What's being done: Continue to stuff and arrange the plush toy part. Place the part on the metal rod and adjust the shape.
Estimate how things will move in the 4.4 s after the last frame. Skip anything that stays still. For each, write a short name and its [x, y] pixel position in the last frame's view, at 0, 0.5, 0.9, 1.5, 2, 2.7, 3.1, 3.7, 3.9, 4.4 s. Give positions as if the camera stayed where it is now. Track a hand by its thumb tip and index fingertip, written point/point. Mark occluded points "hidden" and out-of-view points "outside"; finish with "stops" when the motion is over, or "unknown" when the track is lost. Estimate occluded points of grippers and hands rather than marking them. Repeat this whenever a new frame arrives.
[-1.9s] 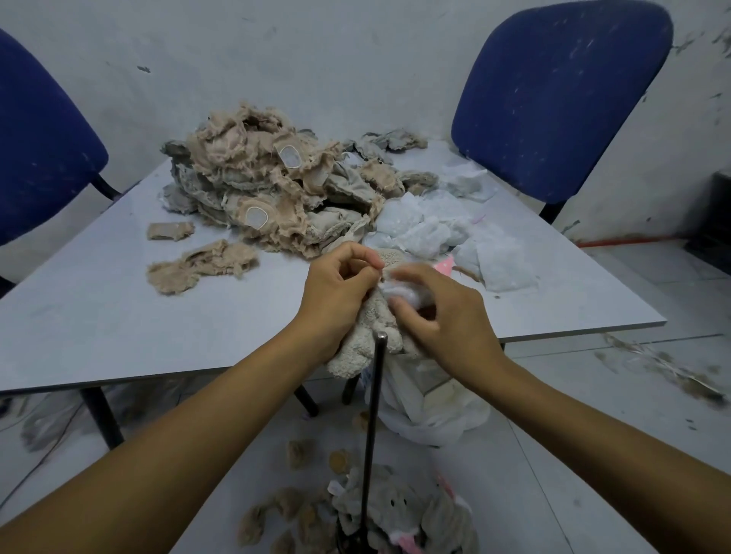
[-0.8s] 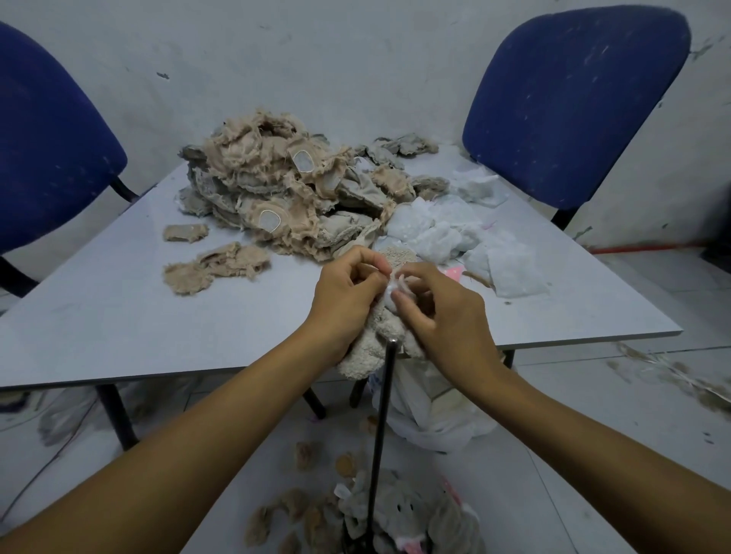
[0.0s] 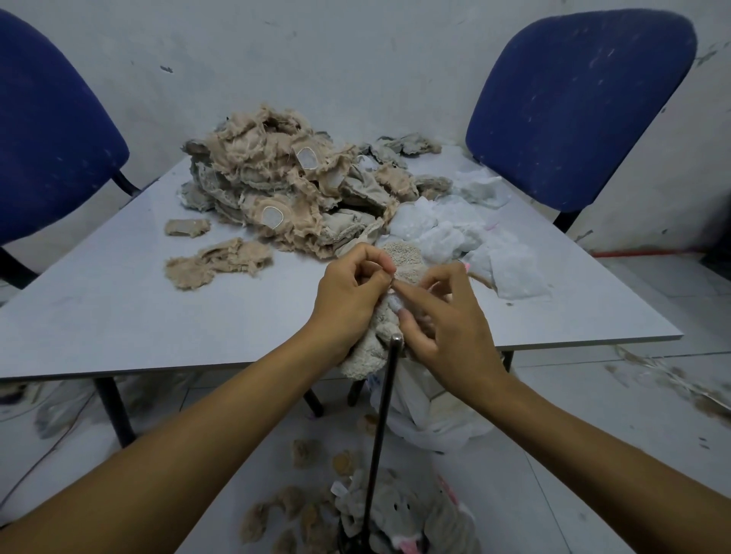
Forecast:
grey plush elephant with pink hat: [386, 316] [387, 317] [390, 316] [408, 307] [436, 277] [406, 272] [406, 277] [367, 387] [350, 433] [350, 433]
left hand: [383, 277]/[394, 271] [381, 278]/[395, 274] [380, 277]/[394, 277] [414, 295]/[394, 242] [390, 239]/[384, 216] [369, 204]/[363, 185] [361, 218]/[359, 202] [347, 283]/[357, 280] [352, 281]/[363, 258] [330, 270]/[347, 210]
right hand: [403, 307]/[398, 282] [403, 314]/[389, 294] [412, 313]/[391, 298] [423, 296]/[438, 260] [447, 223]/[467, 162] [438, 241]/[433, 219] [433, 232]/[424, 203] [415, 270]/[399, 268] [390, 289]/[368, 252] [357, 234]/[355, 209]

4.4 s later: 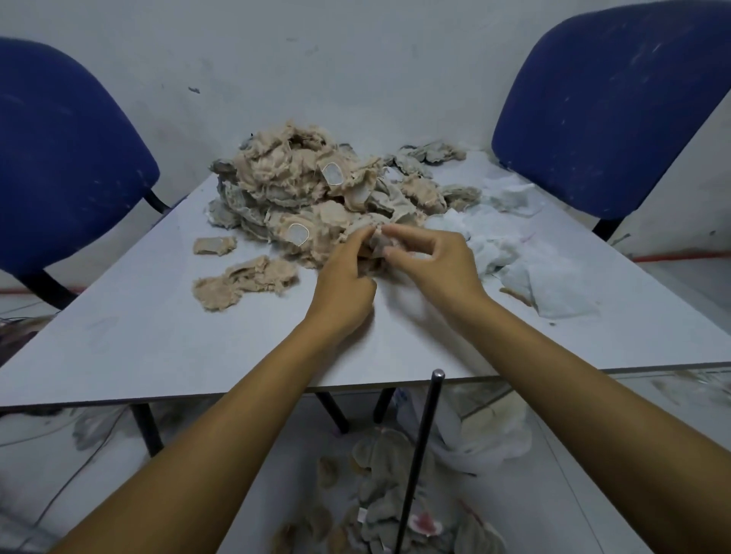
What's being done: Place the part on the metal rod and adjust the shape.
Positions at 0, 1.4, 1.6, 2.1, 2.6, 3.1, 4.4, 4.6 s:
grey plush elephant with pink hat: [375, 238] [397, 329] [410, 327] [434, 319] [431, 329] [430, 328] [431, 438] [445, 404]
left hand: [358, 288]/[375, 226] [379, 300]/[405, 234] [389, 301]/[424, 282] [429, 300]/[429, 300] [433, 322]/[422, 313] [448, 319]/[420, 330] [420, 446]/[404, 443] [421, 406]/[403, 396]
right hand: [386, 251]/[383, 225] [410, 320]/[402, 283] [415, 319]/[415, 295] [434, 278]/[432, 286] [433, 304]/[433, 304] [430, 312]/[442, 325] [425, 439]/[443, 430] [443, 402]/[468, 407]

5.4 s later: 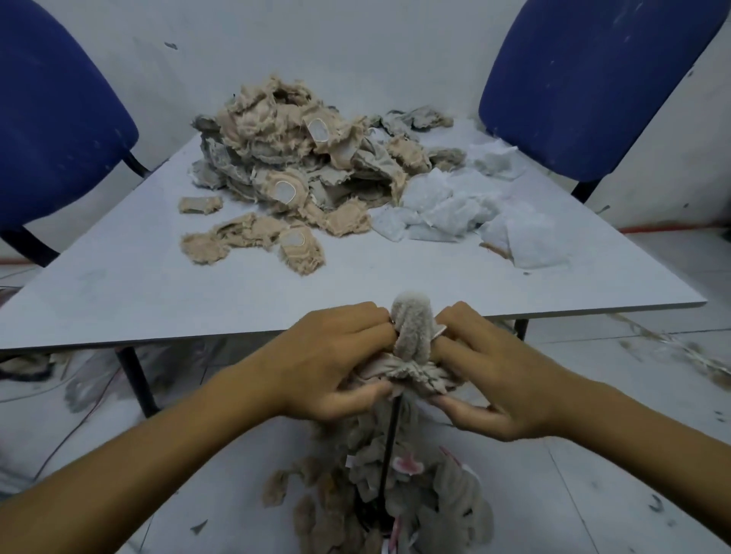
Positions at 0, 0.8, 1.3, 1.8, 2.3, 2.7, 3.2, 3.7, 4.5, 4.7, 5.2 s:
grey plush elephant with pink hat: [410, 348] [397, 248] [421, 254] [391, 255] [426, 257] [413, 255] [416, 256] [419, 245] [392, 249] [404, 246] [388, 241]
left hand: [397, 373]/[383, 359] [385, 239]/[376, 247] [430, 240]/[404, 241] [384, 242]/[373, 243] [443, 278]/[426, 265] [403, 250]/[396, 247] [418, 258]/[401, 261] [408, 245]/[405, 253] [370, 255]/[358, 265] [413, 273]/[402, 237] [395, 263]/[399, 237]
right hand: [422, 390]/[429, 366] [406, 262]/[411, 275] [428, 244]/[450, 255] [398, 266]/[397, 266] [430, 243]/[444, 261] [412, 253]/[427, 266] [413, 248]/[419, 265] [417, 253]/[436, 272] [388, 273]/[401, 277] [417, 247]/[433, 254] [416, 233]/[409, 230]

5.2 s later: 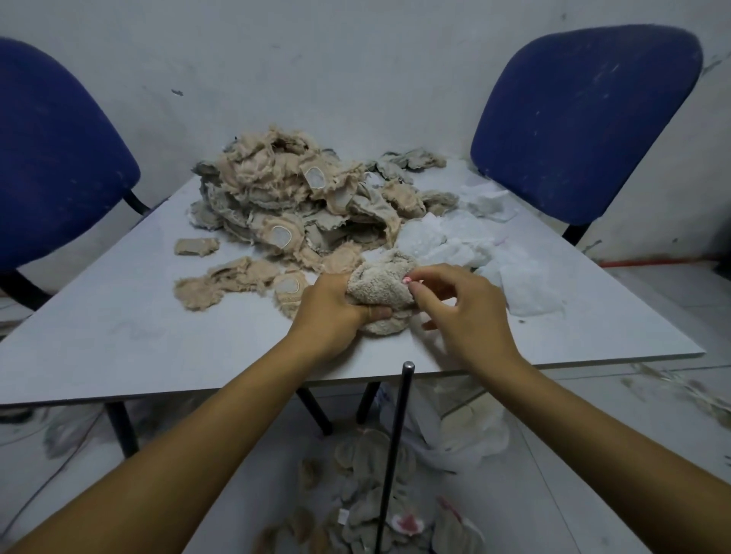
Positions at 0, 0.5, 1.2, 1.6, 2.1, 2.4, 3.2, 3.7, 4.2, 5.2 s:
grey plush elephant with pink hat: [383, 291] [381, 271] [398, 300] [416, 261] [406, 283] [401, 313] [406, 329] [426, 325] [422, 316] [405, 373]
left hand: [390, 312]/[394, 287] [345, 291]/[349, 271] [403, 294]/[392, 273] [392, 274]/[393, 285] [404, 286]/[394, 243] [403, 302]/[387, 295] [406, 321]/[398, 306] [411, 298]/[402, 297] [388, 315]/[386, 311] [428, 402]/[408, 340]
right hand: [411, 283]/[403, 280] [497, 236]/[489, 240] [453, 219]/[452, 218] [396, 268]/[414, 271] [412, 295]/[417, 290] [417, 299]/[425, 301] [404, 350]/[413, 331] [417, 323]/[436, 298] [421, 319]/[423, 311] [436, 364]/[444, 302]

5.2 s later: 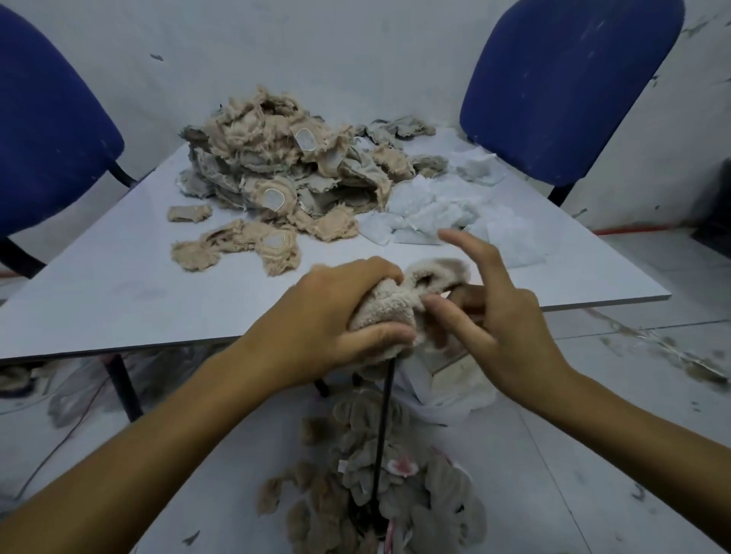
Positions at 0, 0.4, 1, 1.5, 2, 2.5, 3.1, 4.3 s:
grey plush elephant with pink hat: [397, 308] [390, 328] [389, 352] [391, 304] [406, 271] [386, 295] [374, 313] [386, 316]
left hand: [418, 330]/[399, 281] [395, 348]/[379, 315] [396, 356]/[391, 345] [390, 320]/[383, 267] [378, 234]/[372, 231] [369, 276]/[379, 255] [385, 285]/[390, 259] [385, 282]/[390, 270]
right hand: [425, 299]/[433, 243] [423, 320]/[429, 320] [400, 356]/[435, 365] [423, 278]/[432, 300] [433, 259]/[438, 240] [405, 256]/[403, 252] [386, 279]/[407, 261] [399, 282]/[410, 277]

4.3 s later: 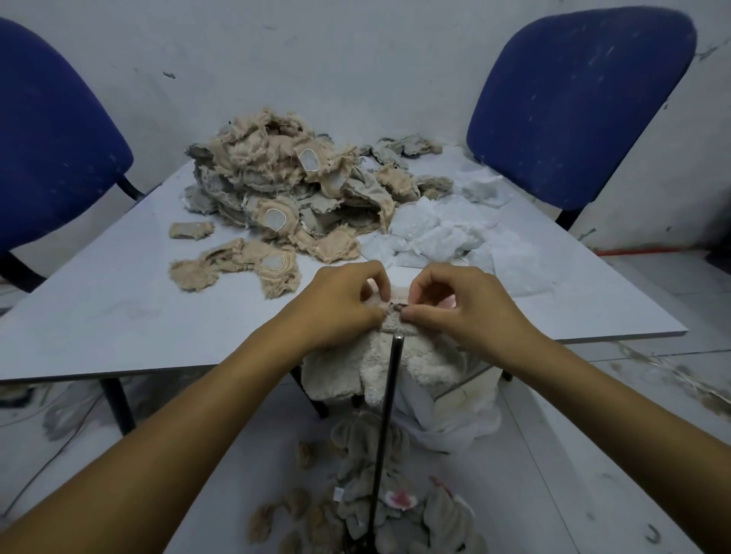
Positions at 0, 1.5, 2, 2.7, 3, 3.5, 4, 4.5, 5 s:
grey plush elephant with pink hat: [385, 346] [411, 332] [412, 298] [389, 367] [405, 380] [400, 366] [383, 394] [384, 395] [382, 410]
left hand: [385, 310]/[390, 298] [407, 286]/[406, 269] [376, 301]/[366, 309] [402, 365]/[382, 342] [396, 365]/[393, 373] [396, 354]/[397, 306] [398, 286]/[405, 319] [422, 356]/[404, 293] [434, 380]/[415, 318]
right hand: [399, 311]/[411, 306] [415, 287]/[417, 286] [426, 303]/[423, 305] [403, 371]/[407, 369] [433, 386]/[418, 389] [411, 346]/[389, 310] [417, 321]/[405, 290] [424, 317]/[404, 278] [391, 362]/[396, 292]

